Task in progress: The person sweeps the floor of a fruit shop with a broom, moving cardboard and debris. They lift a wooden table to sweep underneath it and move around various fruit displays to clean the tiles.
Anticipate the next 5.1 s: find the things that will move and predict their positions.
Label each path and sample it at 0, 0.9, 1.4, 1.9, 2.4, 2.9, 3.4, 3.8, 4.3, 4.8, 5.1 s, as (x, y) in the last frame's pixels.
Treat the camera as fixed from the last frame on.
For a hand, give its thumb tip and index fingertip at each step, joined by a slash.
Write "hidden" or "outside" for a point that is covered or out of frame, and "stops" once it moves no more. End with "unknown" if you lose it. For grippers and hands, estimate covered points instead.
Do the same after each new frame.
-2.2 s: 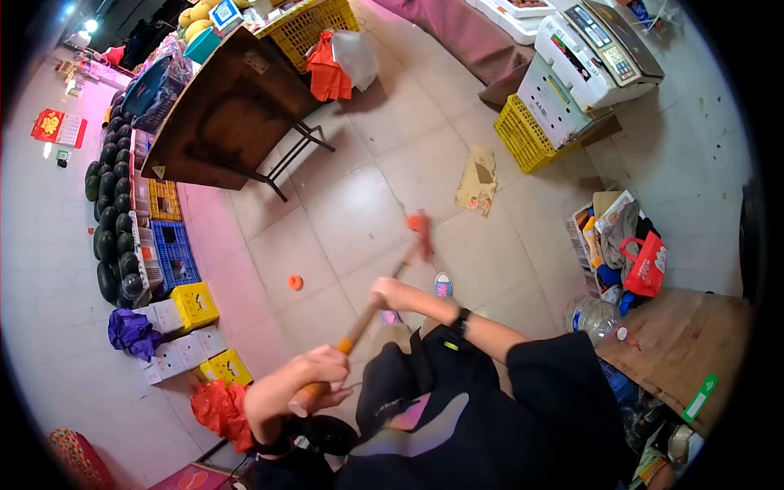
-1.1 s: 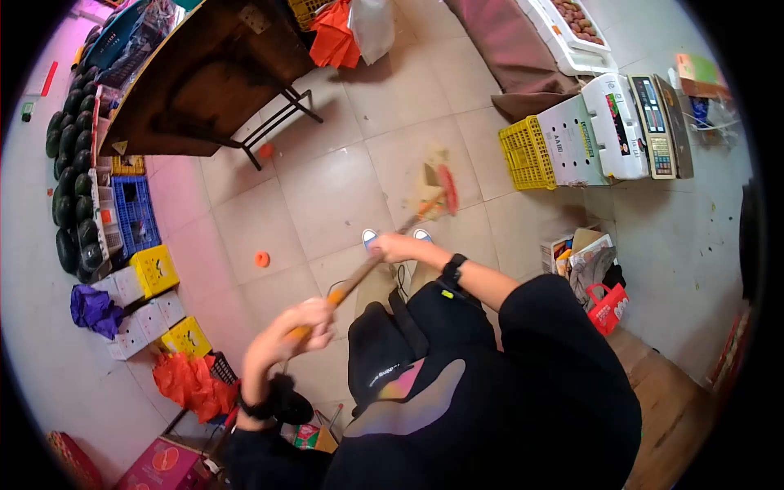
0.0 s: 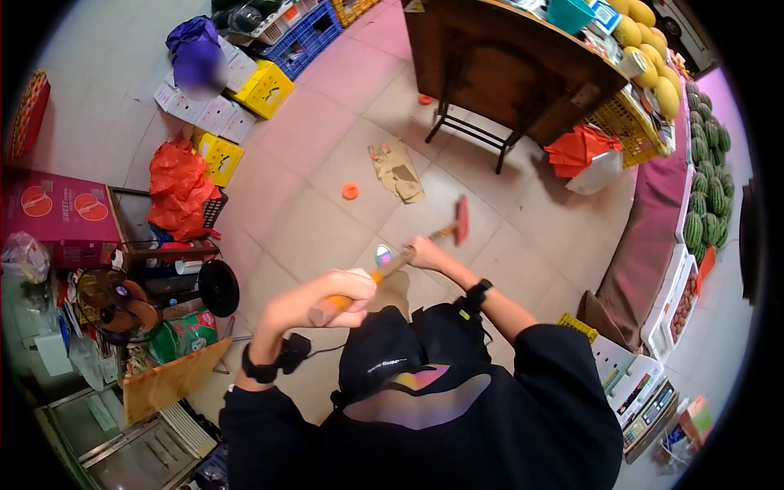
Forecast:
red broom with wooden handle: (401, 260) (495, 204) (410, 124) (362, 83) (261, 24) (261, 53) (206, 107) (230, 41) outside outside outside
torn cardboard scrap: (396, 171) (396, 171) (396, 171) (396, 171) (396, 171) (396, 171) (396, 171) (274, 72) (404, 33) stops
small orange foam ring: (350, 191) (350, 191) (350, 191) (350, 191) (350, 191) (350, 191) (350, 191) (302, 118) (331, 93) (331, 93) outside
left hand: (369, 318)/(351, 310) (466, 212)/(457, 200) (412, 118)/(401, 98) (352, 29)/(342, 32) (265, 1)/outside (263, 85)/(264, 88) (232, 131)/(230, 136) (263, 52)/(262, 53) (290, 3)/(289, 4) (313, 27)/(310, 27) outside
right hand: (402, 258)/(408, 255) (487, 220)/(494, 220) (389, 162)/(395, 162) (356, 123)/(365, 123) (277, 40)/(280, 42) (233, 51)/(239, 52) (198, 51)/(207, 49) (199, 20)/(202, 16) outside outside outside

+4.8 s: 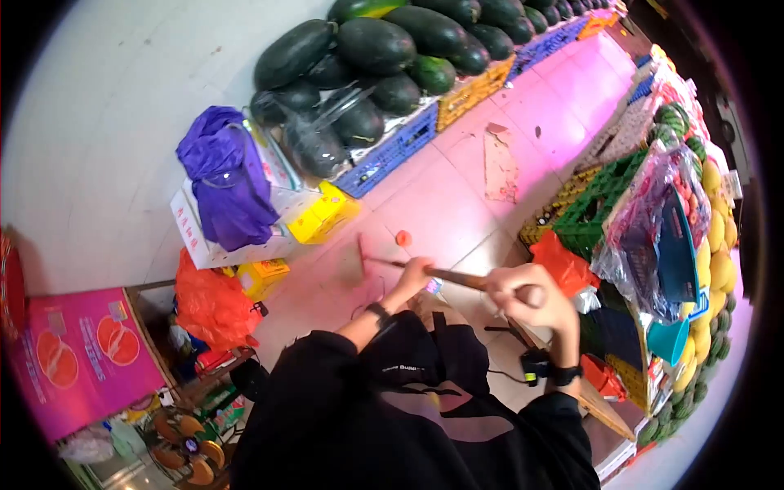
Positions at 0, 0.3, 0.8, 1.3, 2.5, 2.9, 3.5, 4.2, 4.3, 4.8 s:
red broom with wooden handle: (439, 273) (501, 214) (551, 123) (565, 104) (600, 39) (633, 45) (634, 45) (655, 37) (657, 21) (661, 81)
torn cardboard scrap: (500, 164) (500, 164) (500, 164) (543, 70) (571, 123) stops
small orange foam ring: (403, 238) (525, 182) (551, 180) (551, 180) (600, 106) (600, 96) stops
left hand: (431, 272)/(427, 270) (513, 198)/(515, 206) (542, 157)/(541, 155) (562, 131)/(561, 130) (596, 57)/(594, 57) (621, 68)/(618, 66) (619, 56)/(620, 59) (646, 56)/(649, 62) (644, 47)/(646, 52) (657, 59)/(664, 79)
right hand: (492, 308)/(506, 308) (476, 286)/(479, 280) (663, 110)/(673, 134) (576, 92)/(586, 95) (621, 32)/(626, 31) (675, 37)/(678, 45) (662, 48)/(666, 50) unknown

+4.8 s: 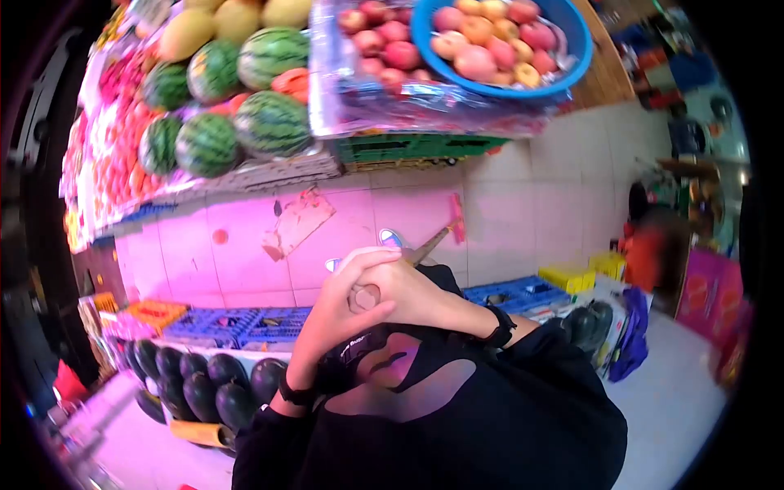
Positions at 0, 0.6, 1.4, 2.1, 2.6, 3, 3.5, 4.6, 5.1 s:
red broom with wooden handle: (414, 257) (468, 246) (225, 348) (287, 334) (378, 342) (617, 285) (664, 243) (648, 175) (646, 150)
torn cardboard scrap: (298, 223) (298, 223) (151, 296) (94, 334) hidden hidden hidden hidden hidden
folding wooden table: (603, 61) (603, 61) (603, 61) (603, 61) (603, 61) (603, 61) (603, 61) (603, 61) outside
left hand: (399, 315)/(396, 259) (469, 305)/(453, 307) (224, 454)/(233, 462) (250, 402)/(240, 404) outside (663, 350)/(657, 340) (697, 247)/(698, 230) (624, 90)/(627, 82) (606, 39)/(607, 39)
right hand: (357, 307)/(356, 297) (447, 244)/(461, 244) (245, 340)/(244, 330) (325, 303)/(320, 302) (349, 301)/(344, 297) (566, 263)/(575, 253) (626, 244)/(635, 240) (644, 174)/(643, 177) (639, 146)/(639, 152)

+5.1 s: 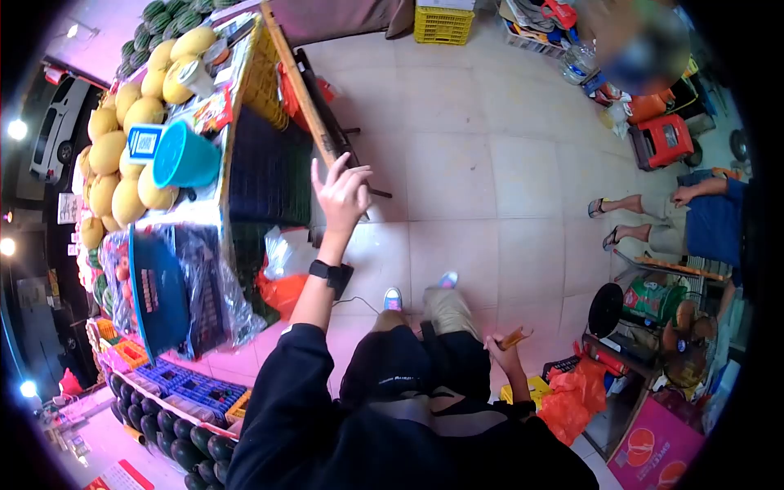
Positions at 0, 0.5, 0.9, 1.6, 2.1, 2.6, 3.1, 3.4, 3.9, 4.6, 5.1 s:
red broom with wooden handle: (507, 343) (548, 259) (557, 186) (574, 76) (551, 9) outside outside outside outside (566, 3) outside
folding wooden table: (309, 110) (337, 60) (335, 10) (348, 4) (359, 19) stops
left hand: (358, 184)/(368, 178) (371, 81)/(371, 84) (409, 7)/(409, 10) outside outside outside outside outside outside outside outside
right hand: (488, 338)/(487, 346) (529, 258)/(529, 265) (540, 185)/(542, 196) (565, 74)/(567, 76) (548, 8)/(549, 7) (544, 4)/(546, 4) (545, 19)/(546, 21) (538, 21)/(538, 20) (528, 2)/(525, 1) (560, 27)/(557, 27) (538, 2)/(535, 2)

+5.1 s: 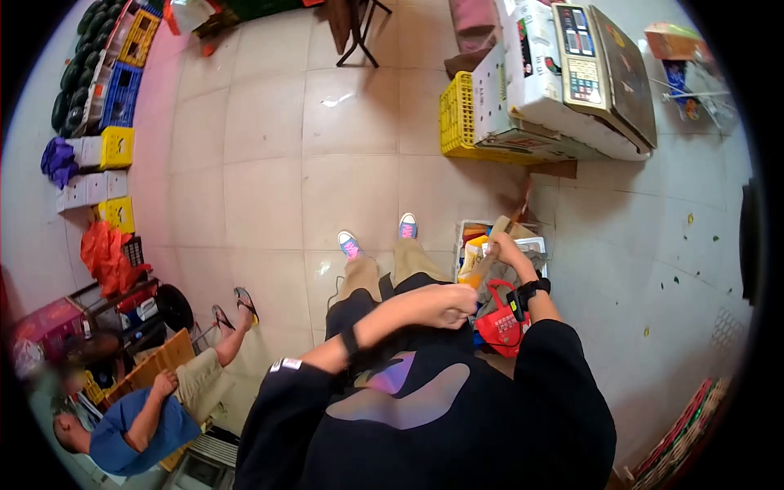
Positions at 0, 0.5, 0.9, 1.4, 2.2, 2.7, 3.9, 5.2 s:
red broom with wooden handle: (489, 258) (363, 250) (336, 260) (309, 252) (320, 118) (298, 77) (197, 29) (259, 194)
left hand: (462, 323)/(457, 315) (306, 363)/(300, 360) (277, 422)/(263, 412) (233, 308)/(222, 305) (242, 92)/(227, 110) (332, 93)/(322, 86) (198, 4)/(190, 4) (306, 200)/(297, 203)
right hand: (485, 248)/(485, 243) (366, 245)/(369, 242) (343, 246)/(350, 236) (325, 227)/(330, 226) (339, 150)/(345, 146) (286, 92)/(296, 89) (211, 46)/(214, 44) (191, 161)/(184, 153)

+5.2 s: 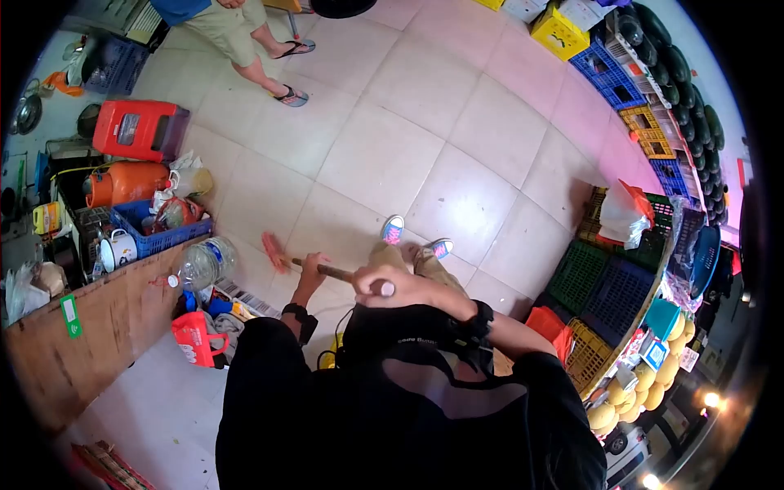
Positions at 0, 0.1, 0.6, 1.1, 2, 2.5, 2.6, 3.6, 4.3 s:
red broom with wooden handle: (331, 272) (339, 263) (503, 226) (527, 228) (490, 154) (630, 157) (640, 147) (605, 115) (642, 83)
left hand: (327, 265)/(327, 257) (335, 260)/(336, 251) (516, 208)/(513, 212) (508, 226)/(507, 225) (473, 158)/(464, 159) (615, 161)/(613, 158) (615, 154)/(613, 152) (600, 138)/(598, 135) (613, 93)/(610, 88)
right hand: (365, 298)/(384, 289) (377, 294)/(396, 285) (491, 306)/(502, 311) (668, 381)/(647, 372) (549, 182)/(552, 185) (651, 206)/(660, 209) (694, 204)/(696, 212) (609, 107)/(613, 112) (697, 104)/(693, 116)

